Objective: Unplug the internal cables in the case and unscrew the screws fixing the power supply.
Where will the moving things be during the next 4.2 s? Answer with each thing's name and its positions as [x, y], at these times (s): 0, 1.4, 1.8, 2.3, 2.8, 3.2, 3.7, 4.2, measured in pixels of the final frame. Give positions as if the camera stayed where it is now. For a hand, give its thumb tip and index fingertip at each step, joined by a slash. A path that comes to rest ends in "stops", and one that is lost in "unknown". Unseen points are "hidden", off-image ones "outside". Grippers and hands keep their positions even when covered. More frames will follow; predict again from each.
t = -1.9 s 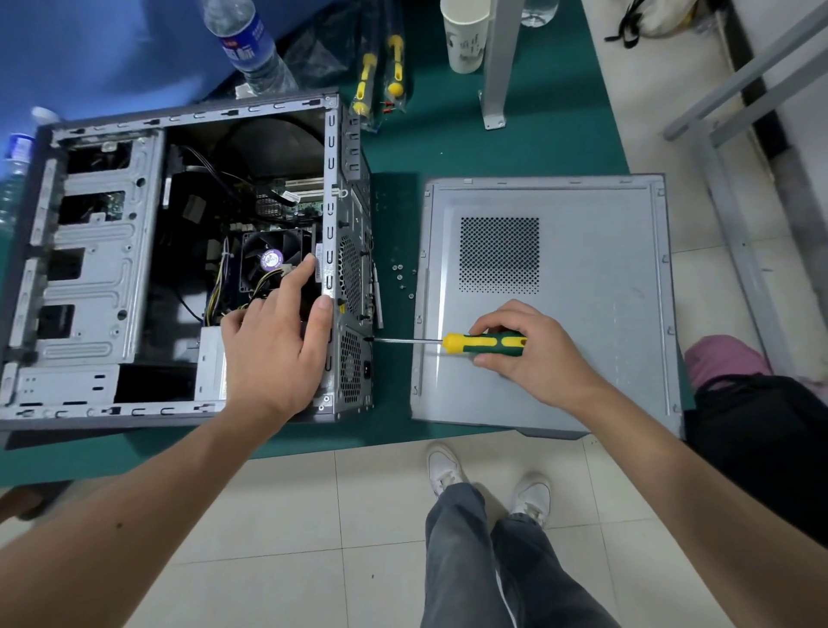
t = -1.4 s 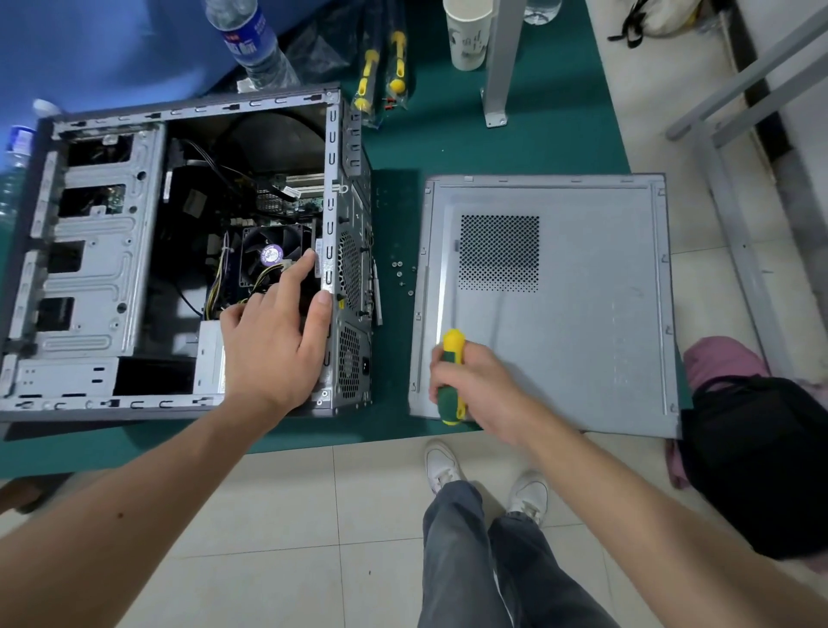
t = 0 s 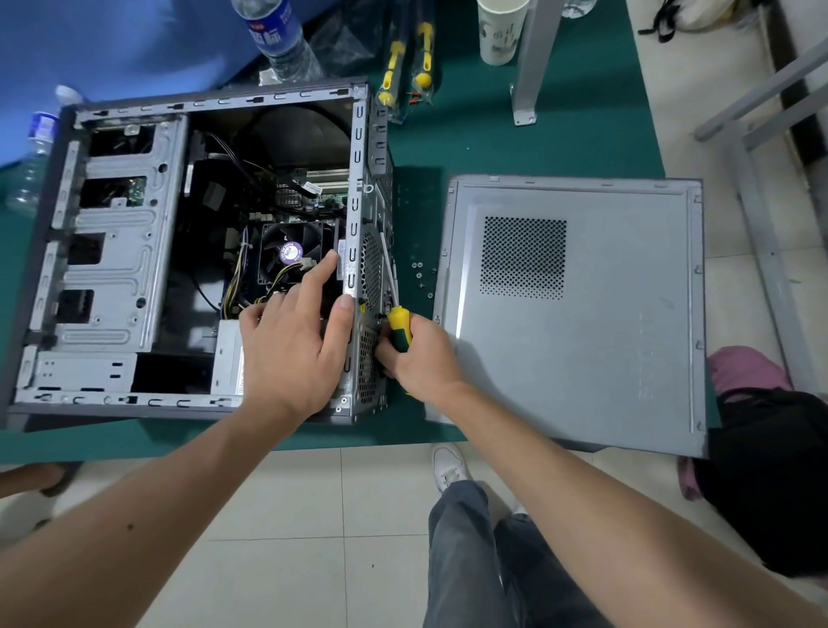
yellow and green screwdriver: [399, 319] [487, 312] [511, 338] [411, 389] [401, 379] [399, 376] [413, 381] [397, 374]
right hand: [371, 341]/[380, 342] [470, 324]/[474, 338] [487, 352]/[488, 360] [380, 403]/[386, 408] [374, 396]/[385, 403] [370, 399]/[380, 407] [380, 399]/[387, 401] [370, 401]/[381, 407]

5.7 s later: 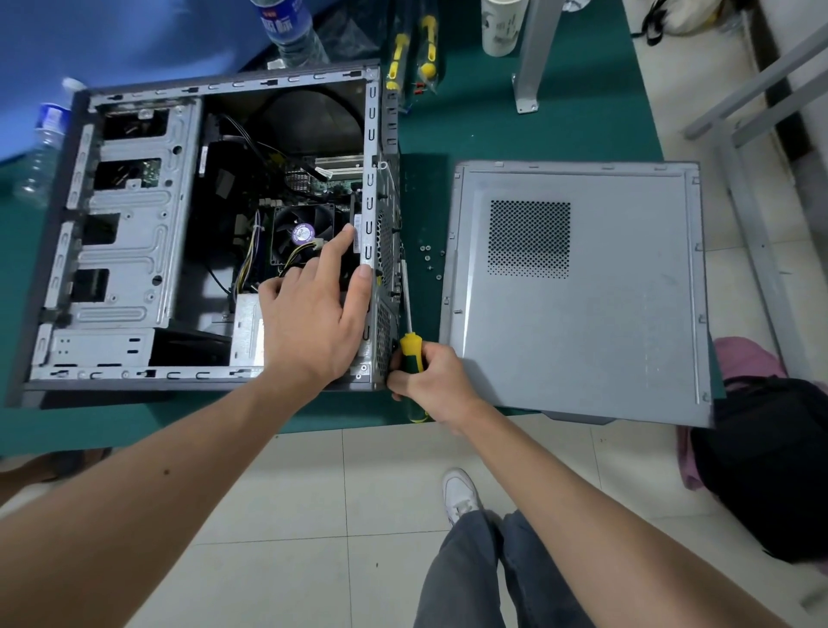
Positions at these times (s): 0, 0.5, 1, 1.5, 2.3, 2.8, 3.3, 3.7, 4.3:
yellow and green screwdriver: [411, 344] [413, 341] [411, 345] [455, 360] [489, 404] [482, 402] [484, 400] [487, 386] [484, 388]
right hand: [385, 382]/[391, 377] [385, 380]/[390, 371] [382, 383]/[392, 374] [444, 384]/[436, 372] [498, 409]/[488, 396] [490, 408]/[482, 395] [492, 403]/[483, 389] [496, 394]/[486, 375] [495, 396]/[483, 377]

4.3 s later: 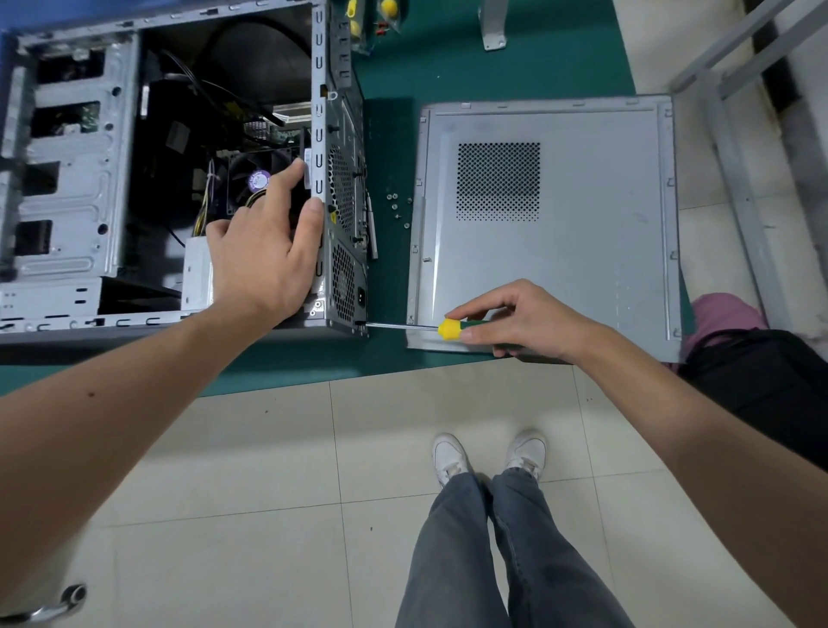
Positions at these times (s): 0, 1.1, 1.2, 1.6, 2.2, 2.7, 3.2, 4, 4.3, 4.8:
yellow and green screwdriver: [449, 329] [452, 320] [452, 321] [453, 314] [453, 321] [454, 315] [453, 319] [453, 329] [455, 320] [540, 235]
left hand: [306, 195]/[296, 160] [307, 195]/[296, 158] [307, 195]/[297, 159] [309, 196]/[296, 160] [306, 194]/[295, 159] [306, 194]/[296, 160] [308, 198]/[298, 164] [364, 323]/[360, 307] [365, 328]/[359, 306] [411, 238]/[413, 241]
right hand: [460, 335]/[448, 318] [485, 294]/[483, 303] [491, 289]/[485, 306] [492, 305]/[490, 291] [491, 298]/[483, 300] [491, 319]/[486, 297] [485, 319]/[480, 300] [489, 303]/[482, 316] [491, 321]/[492, 294] [563, 248]/[550, 251]

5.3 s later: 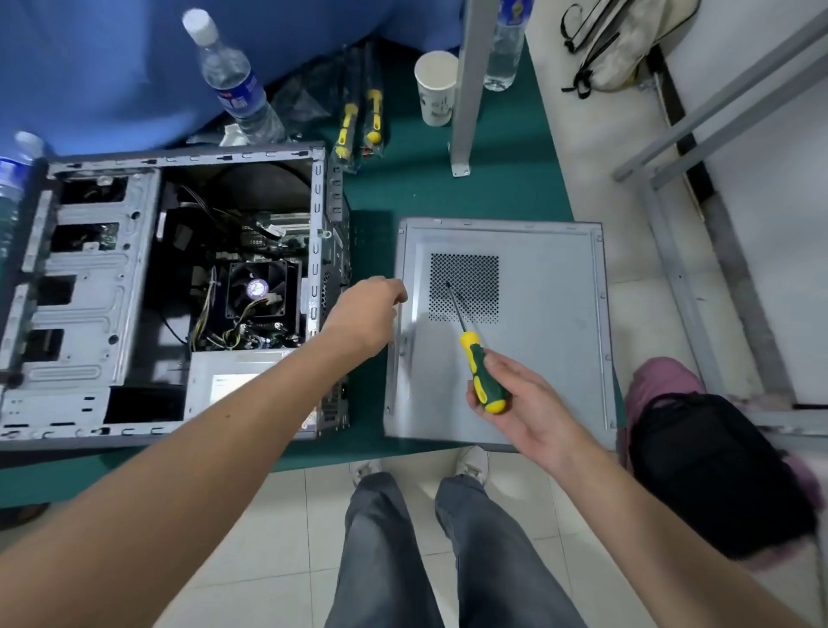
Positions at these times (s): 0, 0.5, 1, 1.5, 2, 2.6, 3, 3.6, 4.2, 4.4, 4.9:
yellow and green screwdriver: [471, 343] [380, 324] [183, 282] [77, 292] [52, 289] stops
grey metal power supply with cables: [230, 379] [230, 379] [230, 379] [230, 379] [230, 379] [247, 389] [230, 389] [219, 388] [199, 382] [203, 381] [206, 354]
left hand: [381, 304]/[399, 292] [291, 345]/[293, 323] [194, 285]/[188, 295] [86, 294]/[66, 298] [194, 340]/[185, 314] [238, 350]/[231, 342] [209, 346]/[202, 330] [196, 349]/[194, 338] [201, 346]/[193, 339] [204, 348]/[193, 340] [209, 315]/[200, 317]
right hand: [483, 362]/[470, 359] [371, 365]/[364, 344] [271, 352]/[281, 319] [297, 348]/[336, 345] [297, 329]/[335, 353] [311, 333]/[316, 379] [299, 335]/[318, 357] [278, 336]/[306, 364] [212, 349]/[255, 339] [215, 349]/[256, 338] [202, 345]/[253, 296]

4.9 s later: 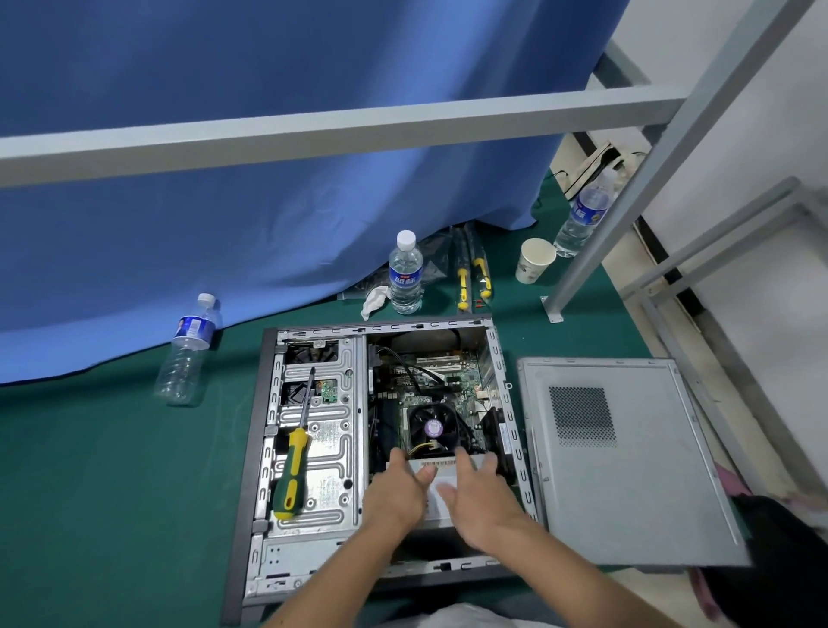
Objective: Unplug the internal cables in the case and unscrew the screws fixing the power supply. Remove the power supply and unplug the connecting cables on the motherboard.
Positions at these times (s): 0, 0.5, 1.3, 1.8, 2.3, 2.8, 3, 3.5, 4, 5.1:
grey metal power supply with cables: [440, 495] [438, 492] [455, 442] [519, 423] [531, 432] [549, 426] [566, 431] [599, 399] [582, 369] [552, 395]
left hand: [433, 459]/[407, 458] [434, 512]/[391, 434] [417, 474]/[377, 398] [437, 433]/[404, 426] [444, 433]/[453, 415] [497, 433]/[493, 394] [547, 503]/[511, 389] [584, 446]/[551, 317] [577, 413]/[554, 250] [537, 454]/[543, 342]
right hand: [435, 487]/[458, 440] [441, 513]/[429, 444] [460, 467]/[448, 388] [543, 459]/[509, 355] [571, 467]/[519, 366] [596, 468]/[549, 361] [613, 470]/[571, 373] [644, 461]/[616, 348] [591, 433]/[579, 238] [576, 465]/[553, 330]

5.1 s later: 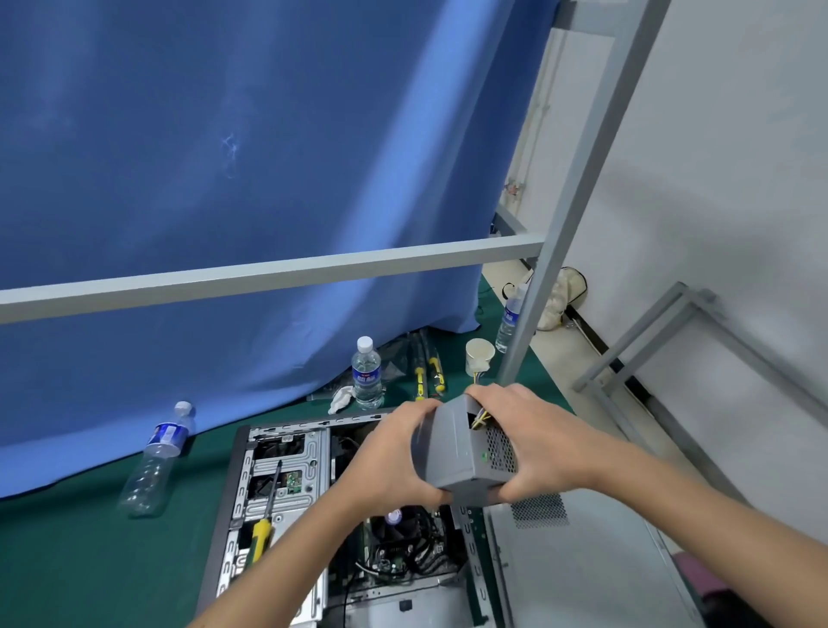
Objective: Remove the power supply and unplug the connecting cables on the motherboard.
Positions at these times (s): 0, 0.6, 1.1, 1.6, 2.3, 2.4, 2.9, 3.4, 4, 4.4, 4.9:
grey metal power supply with cables: [466, 451] [532, 428] [537, 447] [528, 444] stops
left hand: [456, 500]/[453, 409] [465, 537]/[448, 450] [464, 539]/[447, 442] [464, 537]/[448, 442] [390, 525]/[385, 468] [344, 509]/[337, 463] [249, 478]/[230, 458] stops
right hand: [482, 502]/[458, 399] [543, 448]/[511, 388] [540, 468]/[511, 419] [525, 463]/[495, 406] [432, 485]/[447, 440] [431, 486]/[447, 440] [437, 489]/[448, 445] [440, 492]/[449, 450] [437, 493]/[439, 467] [388, 587]/[376, 570] [382, 547]/[379, 551]

